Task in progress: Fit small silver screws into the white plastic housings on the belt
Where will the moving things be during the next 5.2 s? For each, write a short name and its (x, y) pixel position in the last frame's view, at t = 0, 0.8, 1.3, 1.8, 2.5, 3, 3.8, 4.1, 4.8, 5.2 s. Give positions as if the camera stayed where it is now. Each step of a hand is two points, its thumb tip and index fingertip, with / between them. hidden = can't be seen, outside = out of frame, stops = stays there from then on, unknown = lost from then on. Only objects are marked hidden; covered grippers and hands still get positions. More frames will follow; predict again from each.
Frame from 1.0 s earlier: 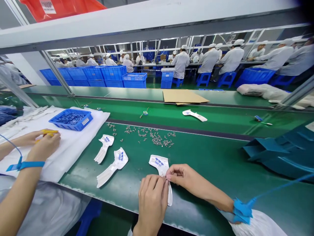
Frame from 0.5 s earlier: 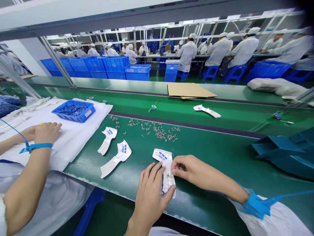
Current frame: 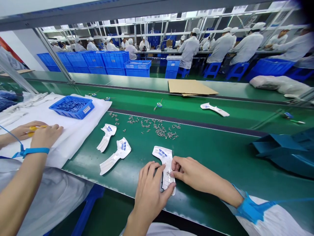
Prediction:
white plastic housing with blue buttons: (166, 165) (213, 98) (266, 119) stops
white plastic housing with blue buttons: (117, 155) (116, 154) (132, 157) (159, 163) (173, 165) (173, 167) (172, 166) (172, 166) (173, 168) (171, 168)
left hand: (170, 182)/(166, 166) (137, 162)/(137, 153) (140, 172)/(142, 163) (154, 180)/(159, 172) (175, 180)/(177, 176) (175, 184)/(173, 164) (177, 186)/(173, 165) (178, 186)/(173, 162) stops
right hand: (172, 172)/(175, 173) (189, 113)/(190, 114) (183, 125)/(176, 123) (186, 126)/(184, 128) (176, 176)/(178, 179) (175, 171)/(177, 179) (176, 173)/(177, 179) (175, 172)/(177, 175) (176, 140)/(171, 139) (174, 149)/(172, 149)

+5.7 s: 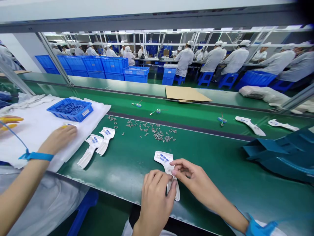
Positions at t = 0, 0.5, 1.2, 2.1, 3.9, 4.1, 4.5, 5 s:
white plastic housing with blue buttons: (168, 167) (168, 168) (167, 168) (173, 164) (212, 116) stops
white plastic housing with blue buttons: (91, 149) (91, 149) (91, 149) (91, 149) hidden (168, 166) stops
left hand: (170, 181)/(173, 183) (172, 188)/(171, 172) (173, 189)/(171, 173) (169, 179)/(167, 166) unknown
right hand: (172, 169)/(169, 167) (174, 174)/(171, 172) (174, 175)/(172, 175) (171, 170)/(164, 169) (180, 140)/(175, 140) (179, 141)/(177, 143) (185, 144)/(182, 147) (167, 169)/(167, 173)

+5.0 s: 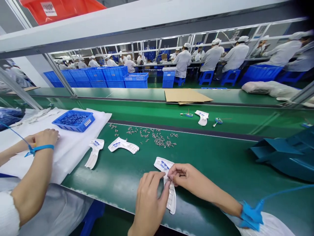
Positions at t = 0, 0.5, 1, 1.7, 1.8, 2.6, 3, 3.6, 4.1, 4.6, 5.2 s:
white plastic housing with blue buttons: (167, 177) (166, 177) (163, 177) (162, 176) (161, 176) (162, 176) (162, 174) (162, 176) (161, 176) (160, 176) (158, 176)
left hand: (165, 183)/(167, 176) (175, 203)/(168, 181) (175, 203)/(169, 181) (178, 205)/(169, 180) (177, 205)/(168, 180) (177, 205)/(169, 180) (177, 206)/(169, 179) (179, 205)/(168, 181) stops
right hand: (169, 177)/(168, 181) (173, 188)/(172, 192) (171, 185)/(171, 189) (174, 184)/(171, 182) (174, 183)/(170, 182) (171, 183)/(171, 181) (170, 184)/(171, 182) (175, 148)/(174, 151) (172, 183)/(176, 191) stops

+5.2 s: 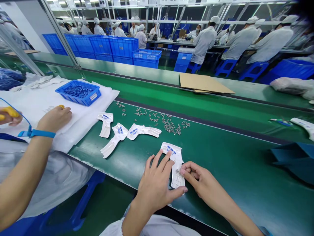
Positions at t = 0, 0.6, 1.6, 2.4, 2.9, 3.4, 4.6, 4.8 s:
white plastic housing with blue buttons: (143, 130) (143, 130) (143, 130) (147, 135) (177, 159) (178, 160) (180, 167) (179, 166)
white plastic housing with blue buttons: (176, 162) (171, 163) (185, 169) (221, 101) (280, 101) stops
left hand: (186, 189)/(176, 165) (187, 191)/(176, 166) (185, 186)/(177, 160) (155, 153)/(155, 137) (172, 179)/(176, 168) (171, 181)/(178, 170) (186, 199)/(178, 163) (187, 199)/(180, 164)
right hand: (179, 169)/(181, 175) (179, 168)/(182, 176) (179, 166)/(175, 168) (210, 115)/(206, 115) (191, 137)/(185, 135) (182, 144)/(178, 140) (178, 169)/(179, 175) (178, 169)/(179, 175)

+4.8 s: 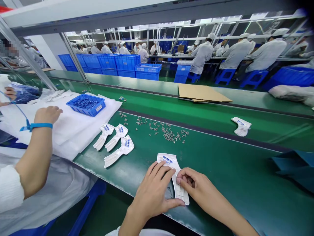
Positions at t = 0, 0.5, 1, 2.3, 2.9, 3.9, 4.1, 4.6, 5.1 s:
left hand: (186, 209)/(178, 173) (186, 208)/(178, 173) (186, 209)/(178, 172) (184, 205)/(175, 170) (184, 206)/(175, 170) (179, 180)/(183, 174) (183, 194)/(180, 171) stops
right hand: (177, 178)/(178, 184) (177, 176)/(179, 183) (180, 169)/(182, 171) (184, 130)/(182, 131) (183, 130)/(182, 133) (183, 172)/(182, 177) (182, 178)/(183, 184) (183, 178)/(184, 180) (183, 178)/(183, 176)

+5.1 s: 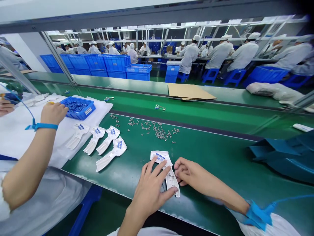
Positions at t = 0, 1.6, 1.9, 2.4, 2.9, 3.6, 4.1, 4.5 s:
white plastic housing with blue buttons: (167, 168) (236, 115) stops
white plastic housing with blue buttons: (113, 153) (157, 164) (163, 175) (163, 172) (167, 172) (168, 172) (169, 172) (167, 166)
left hand: (175, 190)/(172, 169) (152, 172)/(155, 163) (172, 149)/(174, 145) (157, 173)/(161, 162) (178, 196)/(165, 163) (177, 197)/(166, 165) (177, 196)/(167, 164) (171, 182)/(174, 179)
right hand: (174, 173)/(174, 171) (175, 141)/(173, 142) (178, 145)/(174, 145) (179, 149)/(177, 150) (171, 177)/(171, 181) (171, 178)/(172, 178) (177, 150)/(175, 149) (171, 175)/(172, 172)

